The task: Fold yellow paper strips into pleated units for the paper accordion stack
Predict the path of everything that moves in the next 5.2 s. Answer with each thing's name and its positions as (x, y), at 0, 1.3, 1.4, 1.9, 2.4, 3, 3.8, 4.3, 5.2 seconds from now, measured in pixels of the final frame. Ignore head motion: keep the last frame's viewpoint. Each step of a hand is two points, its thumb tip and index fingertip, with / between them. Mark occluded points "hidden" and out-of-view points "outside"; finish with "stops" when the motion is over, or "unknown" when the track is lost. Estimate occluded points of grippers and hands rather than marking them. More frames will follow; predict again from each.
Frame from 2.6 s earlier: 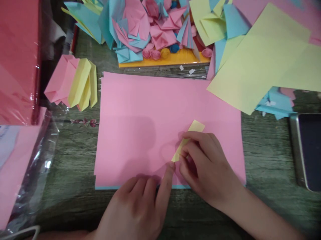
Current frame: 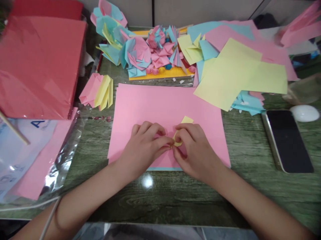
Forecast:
folded yellow paper strip: (179, 133) (178, 136) (179, 136) (178, 133) (170, 133) (170, 134) (165, 138) stops
left hand: (171, 148)/(171, 144) (167, 147)/(170, 144) (167, 147)/(170, 144) (164, 152)/(170, 148) (151, 139)/(157, 133) (160, 147)/(168, 139) (165, 159)/(171, 148) (168, 160)/(177, 144) (168, 159)/(176, 145)
right hand: (177, 147)/(176, 145) (186, 142)/(184, 141) (188, 139)/(188, 139) (196, 130)/(186, 122) (191, 142)/(182, 138) (190, 144)/(181, 138) (185, 139)/(181, 139) (184, 137)/(180, 137) (185, 138)/(184, 137)

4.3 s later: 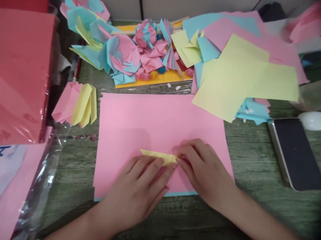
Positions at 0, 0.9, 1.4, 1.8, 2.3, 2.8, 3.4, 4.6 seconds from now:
left hand: (165, 186)/(175, 166) (165, 184)/(174, 167) (164, 181)/(172, 165) (165, 181)/(173, 166) (167, 186)/(174, 166) (169, 192)/(177, 166) (169, 193)/(176, 165) (171, 195)/(172, 169)
right hand: (182, 158)/(178, 156) (184, 158)/(183, 156) (184, 157)/(182, 154) (184, 158)/(183, 155) (183, 157)/(183, 156) (190, 156)/(188, 156) (186, 156)/(185, 154) (179, 165)/(184, 153)

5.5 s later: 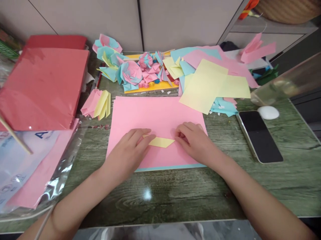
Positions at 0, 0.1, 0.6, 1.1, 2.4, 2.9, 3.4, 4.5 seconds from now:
left hand: (147, 147)/(155, 138) (145, 146)/(153, 138) (147, 147)/(153, 142) (147, 145)/(152, 140) (148, 145)/(152, 142) (147, 148)/(152, 144) (148, 143)/(150, 141) (149, 143)/(150, 144)
right hand: (179, 137)/(179, 139) (178, 137)/(178, 139) (176, 138)/(171, 137) (176, 140)/(171, 137) (175, 140)/(172, 141) (180, 144)/(170, 141) (176, 140)/(174, 139) (174, 139)/(173, 138)

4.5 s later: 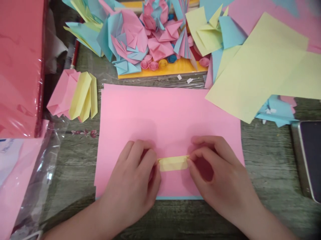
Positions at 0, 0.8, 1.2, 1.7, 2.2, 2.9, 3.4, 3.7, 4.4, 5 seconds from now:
folded yellow paper strip: (173, 163) (173, 162) (172, 162) (171, 162) (170, 162) (172, 162) (173, 164) (172, 163) (174, 170) (175, 169)
left hand: (155, 165)/(158, 168) (147, 170)/(174, 161) (159, 189)/(172, 171) (169, 193)/(172, 174) (178, 193)/(177, 168) (180, 196)/(178, 167) (178, 201)/(172, 171) (183, 202)/(176, 168) (172, 198)/(162, 178) (157, 172)/(158, 166)
right hand: (193, 160)/(193, 160) (196, 160)/(195, 158) (196, 159)/(194, 158) (193, 161)/(193, 158) (194, 162)/(191, 157) (191, 162)/(190, 154) (198, 164)/(190, 158) (196, 164)/(190, 158) (204, 163)/(195, 155) (201, 167)/(188, 161)

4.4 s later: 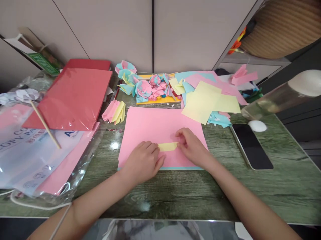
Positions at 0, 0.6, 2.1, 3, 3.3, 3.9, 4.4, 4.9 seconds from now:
left hand: (165, 157)/(160, 154) (157, 147)/(157, 146) (162, 155)/(165, 155) (159, 151)/(161, 153) (158, 148)/(162, 148) stops
right hand: (183, 144)/(177, 138) (181, 145)/(174, 142) (176, 152)/(174, 151) (181, 148)/(179, 149) stops

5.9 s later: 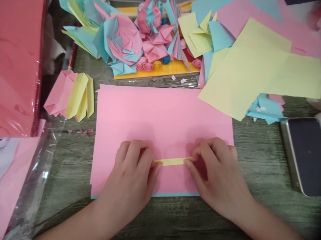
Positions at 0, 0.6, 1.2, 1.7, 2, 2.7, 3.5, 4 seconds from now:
folded yellow paper strip: (173, 161) (171, 162) (172, 162) (171, 164) (171, 166) (172, 164) (167, 166) (175, 169)
left hand: (155, 162)/(152, 166) (153, 165)/(173, 166) (167, 191)/(178, 171) (167, 192)/(174, 170) (160, 198)/(166, 173) (160, 171)/(164, 163) (164, 181)/(165, 161) (158, 175)/(159, 155)
right hand: (191, 161)/(195, 161) (191, 161)/(192, 159) (189, 161)/(192, 157) (192, 164)/(192, 159) (196, 163)/(191, 159) (194, 162)/(191, 155) (183, 169)/(181, 151) (187, 189)/(181, 168)

